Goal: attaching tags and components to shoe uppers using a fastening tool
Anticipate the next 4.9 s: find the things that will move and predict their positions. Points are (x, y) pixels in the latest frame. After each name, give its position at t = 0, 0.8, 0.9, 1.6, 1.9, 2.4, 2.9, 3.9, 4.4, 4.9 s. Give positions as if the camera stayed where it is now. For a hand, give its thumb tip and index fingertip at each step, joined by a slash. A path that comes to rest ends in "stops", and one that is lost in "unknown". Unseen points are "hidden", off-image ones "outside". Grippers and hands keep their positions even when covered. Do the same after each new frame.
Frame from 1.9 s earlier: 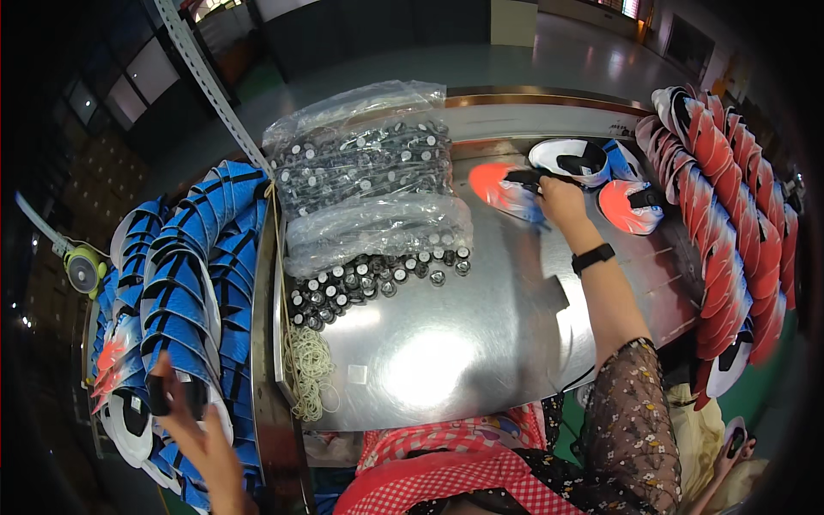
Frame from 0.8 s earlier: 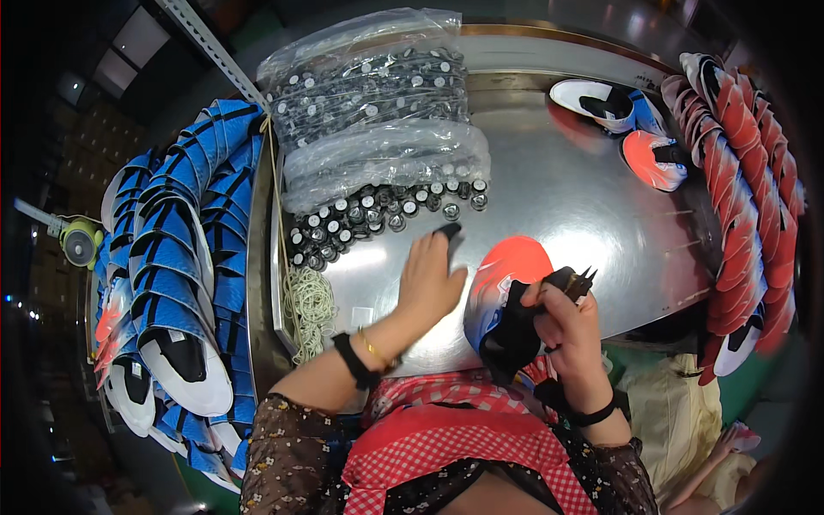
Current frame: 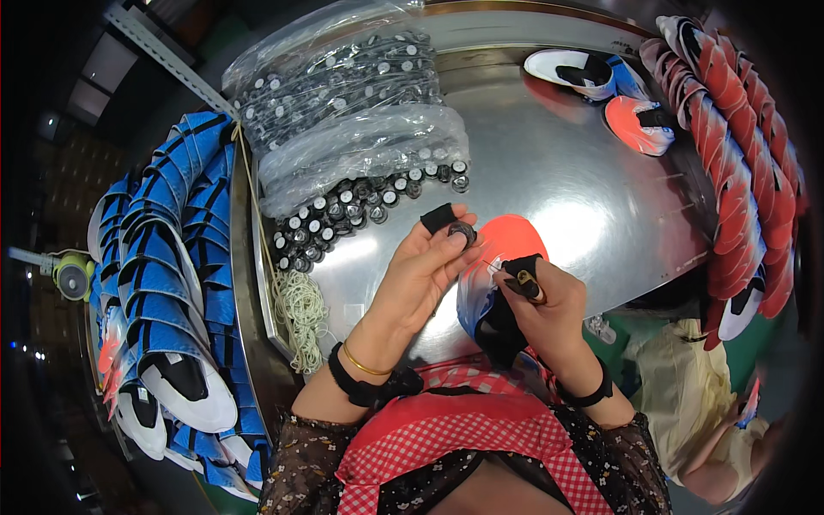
black and yellow snips: (525, 285) (533, 272) (545, 280) (564, 277) (547, 330) (588, 268) (564, 300) (560, 297) (560, 286) (544, 292)
round black lace dial: (461, 234) (503, 249) (487, 235) (513, 291) (513, 293) (504, 259) (506, 254) (517, 258) (520, 261) (513, 253)
left hand: (457, 233)/(464, 212) (490, 249)/(493, 227) (489, 247)/(484, 212) (515, 290)/(507, 239) (501, 293)/(493, 233) (496, 267)/(487, 227) (499, 254)/(497, 220) (512, 268)/(505, 222) (513, 266)/(504, 222) (508, 253)/(499, 221)
right hand: (499, 280)/(524, 287) (508, 274)/(529, 275) (511, 276)/(529, 280) (544, 273)/(548, 267) (554, 321)/(553, 313) (558, 257)/(561, 262) (541, 280)/(558, 279) (531, 288)/(546, 288) (534, 285)/(545, 283) (533, 294)/(545, 287)

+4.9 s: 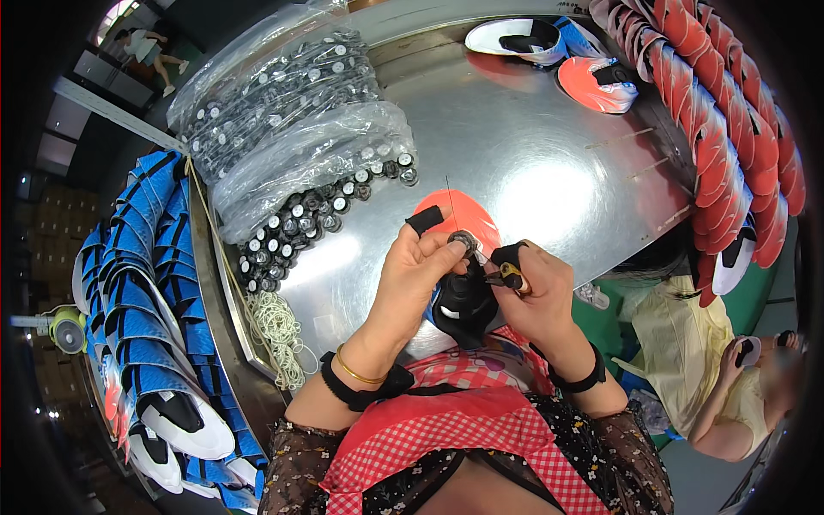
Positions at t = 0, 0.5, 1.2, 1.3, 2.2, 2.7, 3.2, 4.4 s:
coral and blue shoe upper: (461, 268) (461, 268) (461, 268) (461, 268) (445, 267) stops
black and yellow snips: (507, 277) (507, 271) (527, 246) (536, 239) (532, 249) (539, 235) (515, 247) (506, 245)
round black lace dial: (462, 243) (482, 256) hidden hidden hidden hidden hidden hidden
left hand: (459, 243)/(448, 210) (479, 254)/(456, 247) (489, 270)/(469, 257) (484, 279)/(465, 262) (501, 240)/(488, 245) (487, 233)/(487, 236) (482, 232)/(476, 239) (481, 253)/(473, 255)
right hand: (496, 281)/(507, 272) (505, 278)/(511, 270) (503, 248)/(509, 248) (517, 237)/(524, 239) (521, 235)/(525, 231) (514, 234)/(517, 238) (508, 251)/(514, 224) (503, 251)/(515, 242)

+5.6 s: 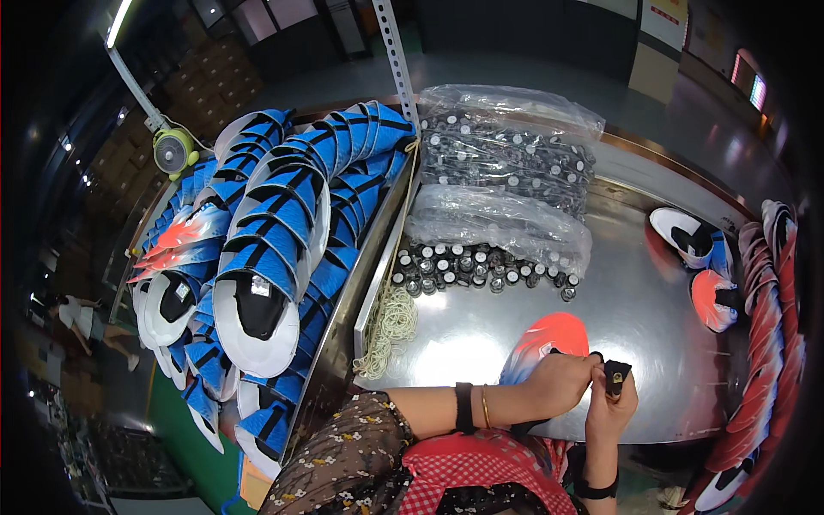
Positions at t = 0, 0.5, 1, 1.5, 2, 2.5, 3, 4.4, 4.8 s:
coral and blue shoe upper: (543, 364) (561, 368) (571, 367) (567, 365) (554, 369) (555, 377) (574, 379) (576, 377) (570, 371)
black and yellow snips: (615, 384) (612, 387) (620, 385) (593, 380) (613, 374) (634, 374) (626, 364) (607, 385) (597, 391)
left hand: (591, 376)/(589, 370) (590, 349)/(586, 353) (593, 360)/(593, 359) (593, 362)/(590, 363) (585, 371)/(582, 378) (588, 372)/(585, 384) (619, 358)/(613, 380) (602, 367)/(586, 392) (601, 363)/(611, 351)
right hand: (598, 373)/(603, 368) (611, 372)/(620, 369) (593, 373)/(599, 369) (598, 387)/(604, 377) (617, 385)/(622, 377) (632, 376)/(639, 370) (623, 364)/(631, 354) (627, 378)/(600, 368) (571, 390)/(571, 380)

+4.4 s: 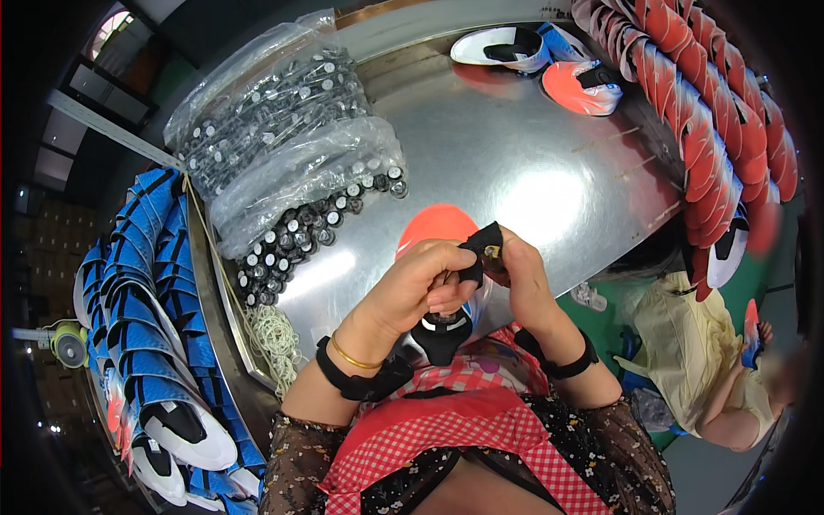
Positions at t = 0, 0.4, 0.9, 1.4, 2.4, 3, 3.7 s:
coral and blue shoe upper: (439, 283) (438, 276) (457, 263) (469, 278) (456, 281) (461, 282) (456, 291)
black and yellow snips: (493, 259) (488, 271) (457, 295) (439, 292) (485, 258) (480, 271) (464, 303)
round black lace dial: hidden (454, 289) (419, 247) hidden hidden hidden hidden
left hand: (463, 251)/(464, 291) (465, 244)/(473, 221) (430, 252)/(427, 247) (437, 237)/(438, 233) (446, 333)/(436, 295) (440, 313)/(432, 295) (437, 304)/(430, 297)
right hand: (509, 238)/(475, 245) (455, 292)/(451, 279) (438, 313)/(442, 304) (419, 308)/(429, 299) (466, 263)/(475, 253) (467, 276)/(478, 269) (456, 314)/(471, 285)

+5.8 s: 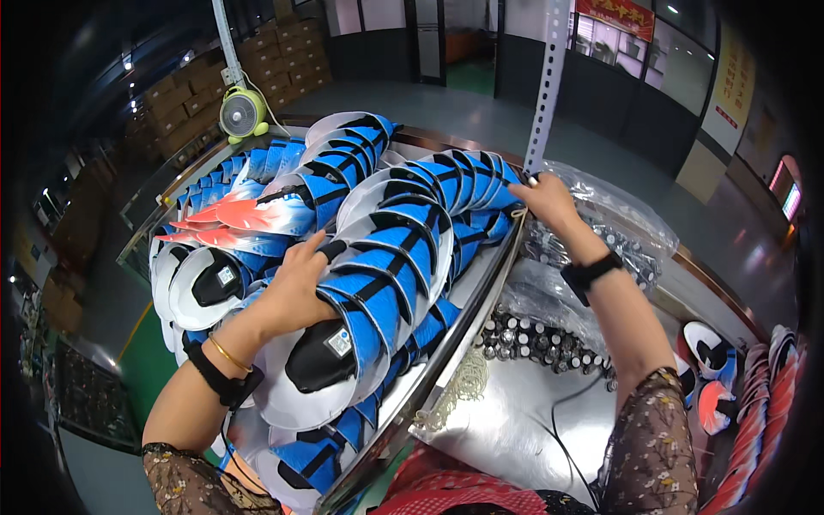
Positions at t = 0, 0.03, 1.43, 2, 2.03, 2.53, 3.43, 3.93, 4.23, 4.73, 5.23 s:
black and yellow snips: (530, 180) (524, 173) (346, 96) (523, 210) (526, 214) (575, 308) (665, 389) (636, 471) (595, 494) (558, 483) (599, 473)
nested stack of blue shoe uppers: (399, 238) (396, 237) (203, 173) (230, 171) (230, 171) (214, 175) (276, 202) stops
coral and blue shoe upper: hidden hidden hidden hidden hidden hidden (670, 384) (643, 453) (608, 462) stops
left hand: (342, 308)/(332, 259) (339, 309)/(330, 258) (151, 216)/(155, 206) (188, 201)/(193, 185) (188, 204)/(192, 187) (169, 200)/(166, 185) (613, 480)/(618, 472) (600, 483)/(621, 459) (572, 511)/(591, 486) (551, 370)/(555, 362) (546, 358)/(553, 352)
right hand: (512, 189)/(528, 193) (503, 182)/(523, 185) (342, 103)/(357, 105) (493, 216)/(496, 207) (499, 223)/(502, 214) (543, 316)/(546, 305) (655, 413)/(660, 406) (632, 461)/(625, 463) (589, 491)/(588, 496) (571, 483)/(575, 479) (587, 471)/(595, 463)

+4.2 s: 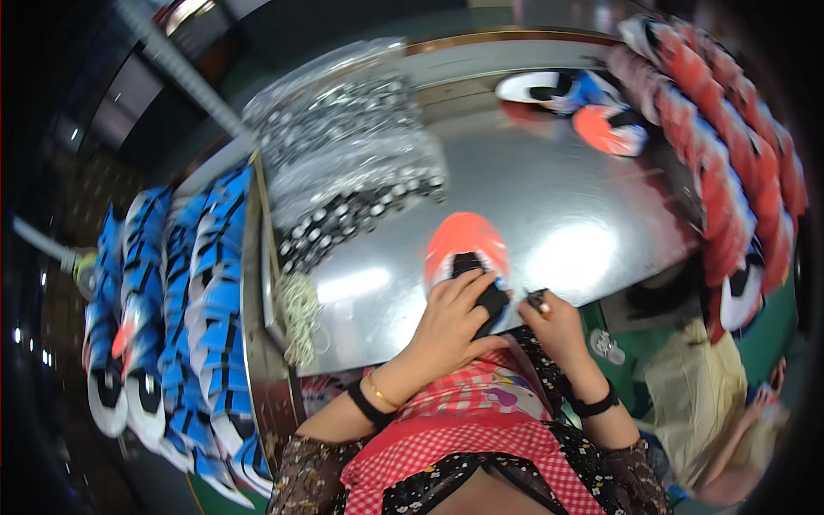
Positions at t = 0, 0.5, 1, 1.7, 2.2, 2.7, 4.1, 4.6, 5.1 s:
black and yellow snips: (537, 304) (446, 328) (473, 288) (495, 293) (487, 293) (481, 288) (504, 288) (501, 297) (505, 290)
coral and blue shoe upper: (467, 270) (458, 276) (451, 276) (453, 277) (452, 279) (452, 283) (459, 277) stops
round black lace dial: hidden hidden (363, 205) (379, 269) (424, 271) (427, 266) (468, 268) (458, 266) (441, 263)
left hand: (501, 343)/(493, 304) (375, 236)/(372, 227) (366, 230)/(366, 221) (397, 271)/(389, 257) (415, 274)/(416, 254) (418, 266)/(424, 253) (460, 274)/(435, 236) (450, 269)/(440, 236) (439, 269)/(435, 246)
right hand: (522, 307)/(534, 310) (464, 318)/(457, 312) (460, 296)/(454, 282) (463, 295)/(465, 285) (454, 300)/(461, 253) (451, 300)/(459, 244) (477, 290)/(480, 287) (476, 292)/(488, 293) (479, 290)/(483, 287)

